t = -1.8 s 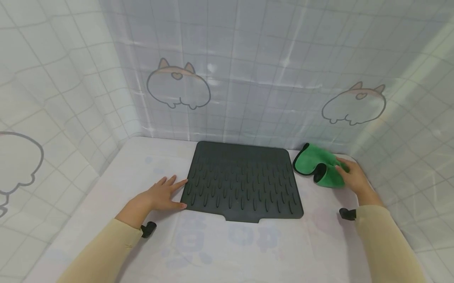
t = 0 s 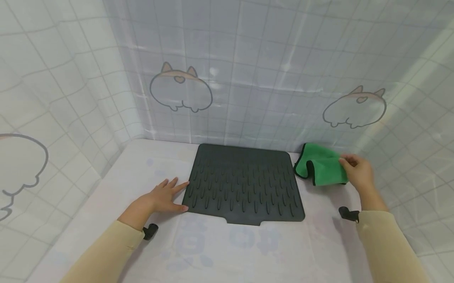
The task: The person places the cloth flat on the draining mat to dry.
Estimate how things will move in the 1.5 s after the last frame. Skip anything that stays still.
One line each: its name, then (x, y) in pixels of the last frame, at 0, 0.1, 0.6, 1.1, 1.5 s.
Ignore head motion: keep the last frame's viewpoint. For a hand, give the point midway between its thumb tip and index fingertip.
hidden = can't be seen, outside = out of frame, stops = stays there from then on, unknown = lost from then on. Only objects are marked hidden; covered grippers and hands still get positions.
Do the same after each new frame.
green cloth with black trim: (323, 164) (324, 163) (325, 159) (317, 154) (303, 152)
right hand: (337, 158) (339, 156) (341, 148) (332, 140) (317, 137)

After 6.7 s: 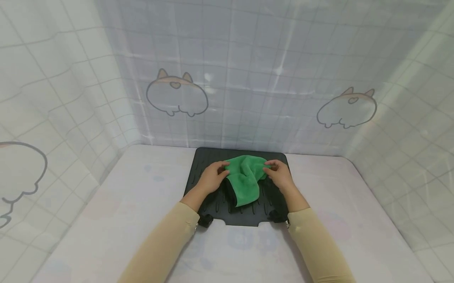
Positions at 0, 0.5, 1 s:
left hand: (223, 168) (217, 162) (210, 156)
right hand: (259, 166) (263, 161) (262, 154)

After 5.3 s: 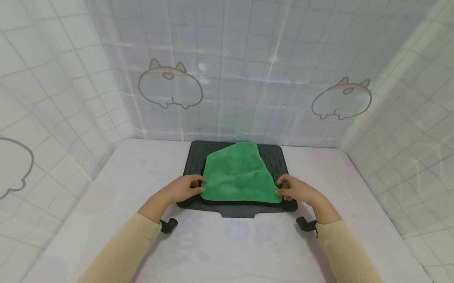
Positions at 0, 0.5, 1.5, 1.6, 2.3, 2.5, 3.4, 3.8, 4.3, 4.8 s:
left hand: (198, 188) (201, 189) (198, 185) (198, 187) (196, 194) (198, 187) (203, 163) (201, 161) (195, 171) (200, 159)
right hand: (271, 190) (268, 189) (274, 177) (273, 184) (269, 192) (268, 182) (261, 164) (262, 162) (269, 171) (265, 161)

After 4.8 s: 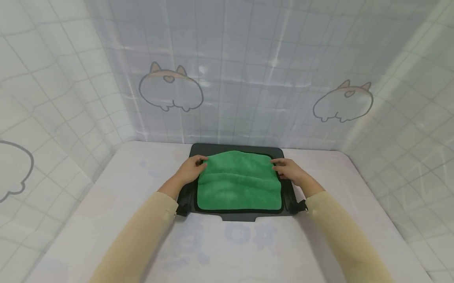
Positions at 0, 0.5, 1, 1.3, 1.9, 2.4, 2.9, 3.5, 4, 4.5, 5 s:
left hand: (200, 161) (204, 159) (205, 162) (203, 158) (200, 155) (204, 161) (201, 171) (201, 181) (200, 191) (198, 198) (197, 200)
right hand: (266, 164) (263, 161) (265, 158) (264, 160) (268, 158) (266, 163) (267, 171) (267, 176) (269, 183) (269, 195) (271, 197)

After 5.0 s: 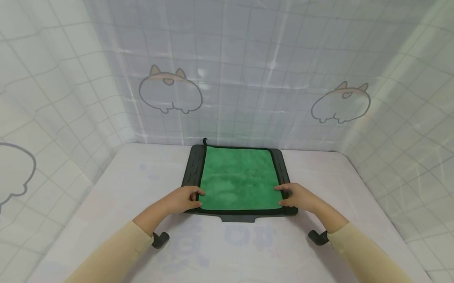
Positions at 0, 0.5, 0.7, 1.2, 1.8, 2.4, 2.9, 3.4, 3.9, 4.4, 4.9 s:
left hand: (196, 201) (195, 202) (195, 202) (193, 203) (206, 188) (220, 191) (212, 192) (208, 179) (201, 179) (210, 159) (209, 160)
right hand: (271, 198) (271, 201) (271, 202) (274, 202) (256, 189) (243, 195) (255, 195) (251, 178) (260, 174) (253, 159) (259, 158)

